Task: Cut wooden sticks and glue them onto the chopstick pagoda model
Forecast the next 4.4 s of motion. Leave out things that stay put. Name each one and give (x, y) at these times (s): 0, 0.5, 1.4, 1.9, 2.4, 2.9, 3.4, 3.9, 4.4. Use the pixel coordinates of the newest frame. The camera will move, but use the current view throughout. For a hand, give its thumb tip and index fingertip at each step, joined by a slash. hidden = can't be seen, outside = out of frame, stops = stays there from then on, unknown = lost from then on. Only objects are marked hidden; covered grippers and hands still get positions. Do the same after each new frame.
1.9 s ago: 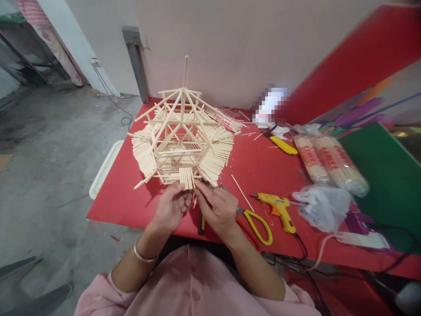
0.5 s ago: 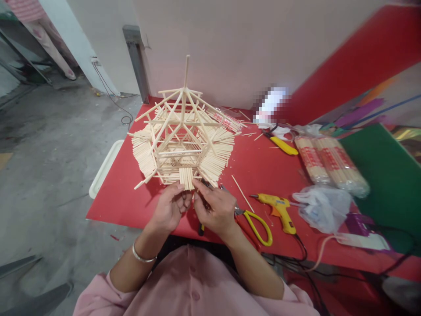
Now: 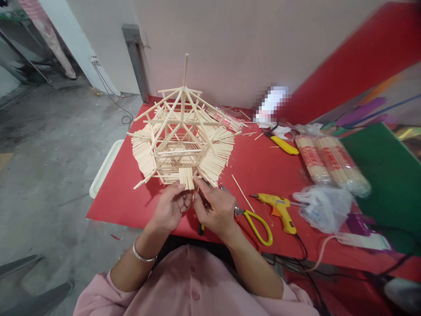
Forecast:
wooden stick: hidden hidden hidden hidden hidden (197, 186) (196, 220) (215, 236) (207, 220)
left hand: (185, 186)/(187, 186) (185, 185)/(187, 185) (181, 189)/(188, 190) (193, 209)/(192, 210) (190, 197)/(188, 198) (190, 197)/(185, 196) (185, 247)/(185, 255) (209, 252)/(202, 240) (198, 203)/(199, 201)
right hand: (198, 193)/(193, 177) (199, 194)/(192, 174) (203, 198)/(197, 176) (222, 221)/(214, 213) (221, 227)/(213, 220) (230, 226)/(222, 219) (212, 223)/(203, 224) (208, 219)/(198, 226) (201, 199)/(190, 203)

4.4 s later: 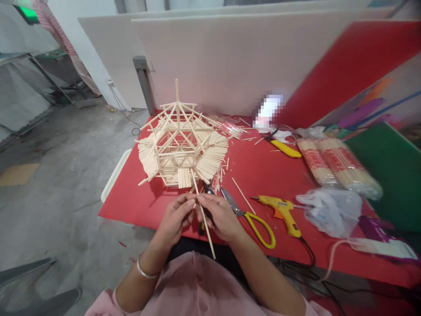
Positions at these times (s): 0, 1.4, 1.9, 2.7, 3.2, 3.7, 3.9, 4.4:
wooden stick: (203, 215) (199, 213) (198, 212) (198, 212) (197, 212) (201, 217) (203, 223) (211, 227)
left hand: (194, 199)/(197, 199) (194, 192)/(195, 201) (192, 191)/(195, 199) (193, 192)/(198, 195) (193, 192)/(197, 194) (199, 205)/(199, 200) (202, 212)/(203, 206) (212, 218)/(210, 217)
right hand: (197, 195)/(188, 200) (193, 189)/(191, 204) (192, 188)/(191, 203) (192, 187)/(192, 203) (193, 187)/(192, 202) (199, 206)/(196, 221) (203, 215)/(191, 215) (211, 223)/(199, 219)

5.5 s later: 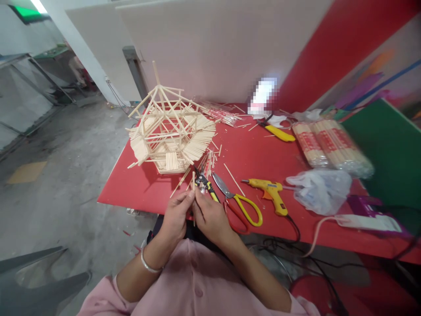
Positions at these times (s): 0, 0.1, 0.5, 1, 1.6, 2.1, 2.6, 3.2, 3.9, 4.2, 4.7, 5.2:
wooden stick: (194, 199) (191, 200) (185, 197) (185, 191) (184, 190) (184, 191) (184, 191) (185, 193) (195, 193) (195, 187) (198, 184) (206, 184)
black and yellow cutting pliers: (203, 183) (203, 183) (203, 183) (203, 183) (203, 183) (203, 183) (203, 183) (203, 183) (202, 182) (235, 194) (229, 208) (230, 213)
left hand: (196, 193)/(197, 196) (191, 192)/(192, 196) (183, 176)/(184, 183) (183, 172)/(185, 174) (181, 171)/(183, 175) (181, 170)/(184, 172) (181, 171)/(184, 174) (185, 179)/(188, 182) (194, 200)/(197, 208) (195, 190)/(198, 197) (199, 186)/(200, 190) (206, 186)/(206, 192)
right hand: (193, 202)/(189, 185) (191, 203)/(187, 185) (181, 212)/(179, 218) (182, 202)/(182, 215) (183, 200)/(180, 213) (182, 201)/(178, 212) (182, 200)/(178, 210) (212, 204)/(210, 197) (196, 194)/(213, 176) (236, 193)/(215, 186) (242, 211)/(204, 198) (227, 238)/(217, 201)

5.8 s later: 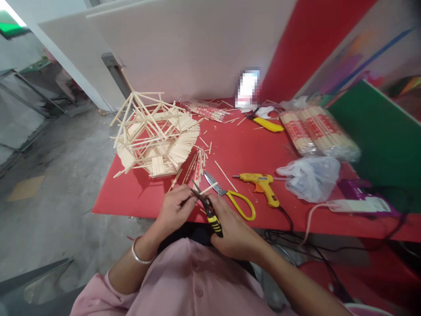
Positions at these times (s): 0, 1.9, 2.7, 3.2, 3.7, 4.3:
wooden stick: (199, 194) (186, 179) (170, 192) (179, 191) (185, 198) (182, 196)
black and yellow cutting pliers: (210, 213) (207, 209) (188, 185) stops
scissors with yellow and red handles: (226, 193) (226, 193) (226, 193) (232, 201) (217, 214) (211, 214)
left hand: (195, 196)/(197, 205) (196, 186)/(192, 170) (175, 189)/(179, 187) (178, 193)/(184, 192) (188, 199)/(196, 199) (185, 200)/(191, 206)
right hand: (215, 234)/(203, 194) (233, 239)/(197, 212) (207, 196)/(210, 182) (237, 209)/(239, 190) (209, 227)/(211, 204) (203, 227)/(204, 202)

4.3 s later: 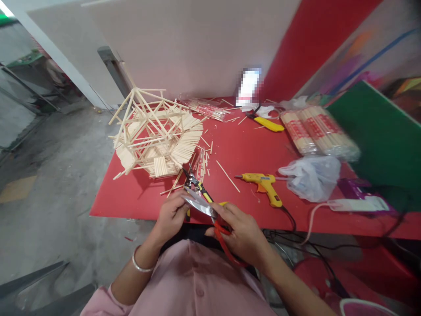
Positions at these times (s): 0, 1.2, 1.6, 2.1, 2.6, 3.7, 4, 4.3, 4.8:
wooden stick: (185, 198) (182, 197) (181, 196) (189, 199) (183, 191) (170, 171) (169, 169) (171, 172) (174, 174)
scissors with yellow and red handles: (215, 216) (211, 217) (209, 213) (229, 200) (226, 196) stops
yellow hot glue gun: (264, 184) (264, 184) (264, 184) (264, 184) (262, 183) (195, 146) (195, 145) (197, 147) (200, 147)
left hand: (188, 202)/(195, 208) (188, 199)/(191, 206) (185, 198)/(191, 204) (189, 195)/(192, 200) (186, 194)/(186, 197) (172, 174)/(175, 182) (172, 174)/(174, 183) (172, 176)/(177, 180) (175, 178)/(179, 182)
right hand: (207, 230)/(208, 204) (202, 226)/(204, 210) (201, 223)/(204, 203) (227, 206)/(234, 194) (264, 192)/(269, 190) (197, 153)/(202, 143) (198, 154)/(201, 143) (200, 155)/(204, 144) (201, 156)/(207, 144)

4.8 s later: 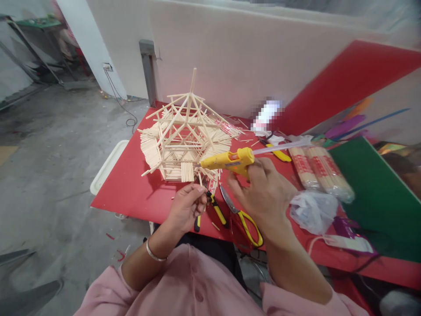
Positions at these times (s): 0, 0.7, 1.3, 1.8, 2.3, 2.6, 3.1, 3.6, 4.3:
wooden stick: (201, 182) (195, 175) (196, 174) (198, 179) (198, 181) (198, 181) (197, 181) (197, 181) (198, 188)
yellow hot glue gun: (235, 162) (227, 159) (225, 158) (225, 158) (224, 159) (224, 159) (225, 160) (229, 160) (226, 169)
left hand: (204, 186)/(203, 191) (201, 179)/(198, 188) (201, 178)/(198, 188) (205, 184)/(200, 193) (203, 187)/(198, 195) (203, 186)/(198, 195) (203, 186)/(198, 195) (203, 186)/(198, 195) (203, 194)/(198, 202)
right hand: (234, 171)/(242, 161) (232, 168)/(236, 158) (230, 166)/(234, 158) (232, 165)/(234, 159) (232, 166)/(233, 161) (233, 166)/(232, 161) (234, 168)/(232, 160) (234, 168)/(238, 163) (233, 174)/(235, 170)

